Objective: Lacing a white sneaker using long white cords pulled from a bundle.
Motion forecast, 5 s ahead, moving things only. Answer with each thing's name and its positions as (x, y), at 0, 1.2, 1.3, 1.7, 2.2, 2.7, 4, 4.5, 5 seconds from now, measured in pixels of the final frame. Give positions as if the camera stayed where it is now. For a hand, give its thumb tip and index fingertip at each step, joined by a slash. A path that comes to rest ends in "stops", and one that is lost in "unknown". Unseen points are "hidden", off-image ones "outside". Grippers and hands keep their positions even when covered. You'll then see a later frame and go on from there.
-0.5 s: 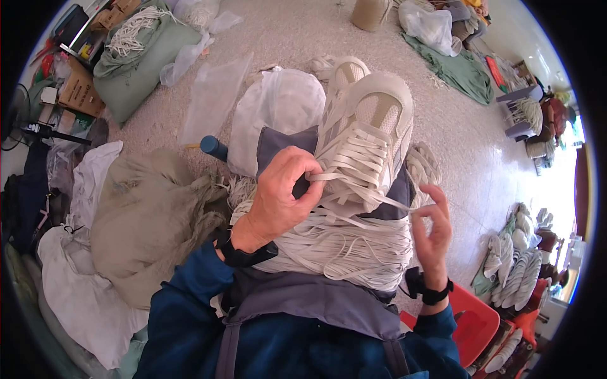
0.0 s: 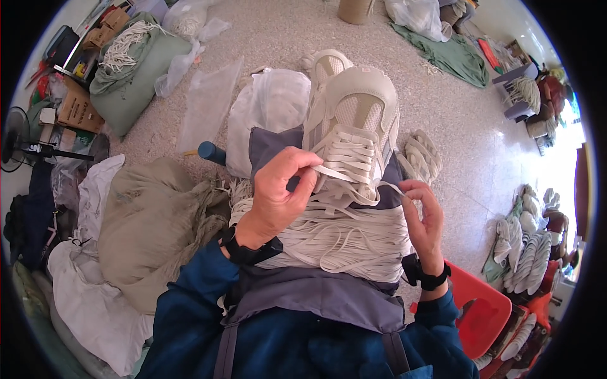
white sneaker: (354, 131) (338, 141) (338, 142) (343, 142) (339, 143) (339, 145) (343, 148) (346, 153) (342, 150)
white shoelace: (346, 169) (340, 176) (340, 177) (342, 180) (341, 182) (335, 179) (339, 175) (341, 181) (340, 186)
left hand: (310, 168)/(317, 159) (315, 184)/(313, 175) (315, 185)/(313, 175) (312, 187)/(319, 184) (313, 196)/(324, 194) (290, 170)/(290, 161) (306, 163)/(306, 156) (322, 185)/(320, 183) (325, 197)/(308, 196)
right hand: (404, 200)/(407, 199) (365, 175)/(376, 137) (365, 175)/(375, 137) (362, 178)/(381, 144) (356, 173)/(374, 142) (357, 178)/(373, 152) (332, 219)/(325, 190) (325, 212)/(318, 210) (380, 230)/(375, 238)

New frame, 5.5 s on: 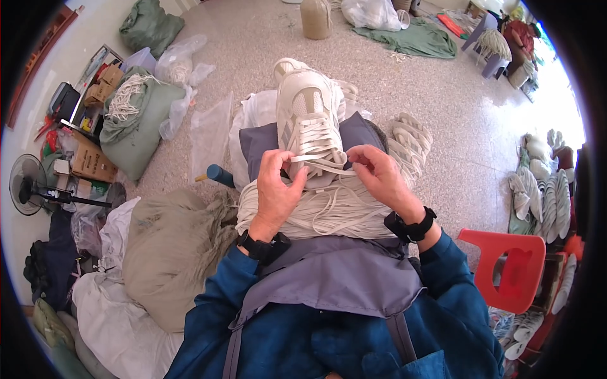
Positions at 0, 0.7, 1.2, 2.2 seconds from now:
white shoelace: (317, 152) (316, 151) (316, 152) (286, 144)
left hand: (303, 170)/(292, 156) (297, 164)/(292, 159) (284, 156)/(283, 157) (276, 160)/(272, 156)
right hand: (357, 166)/(352, 155) (347, 159)/(342, 145) (350, 151)/(349, 145) (337, 155)/(331, 140)

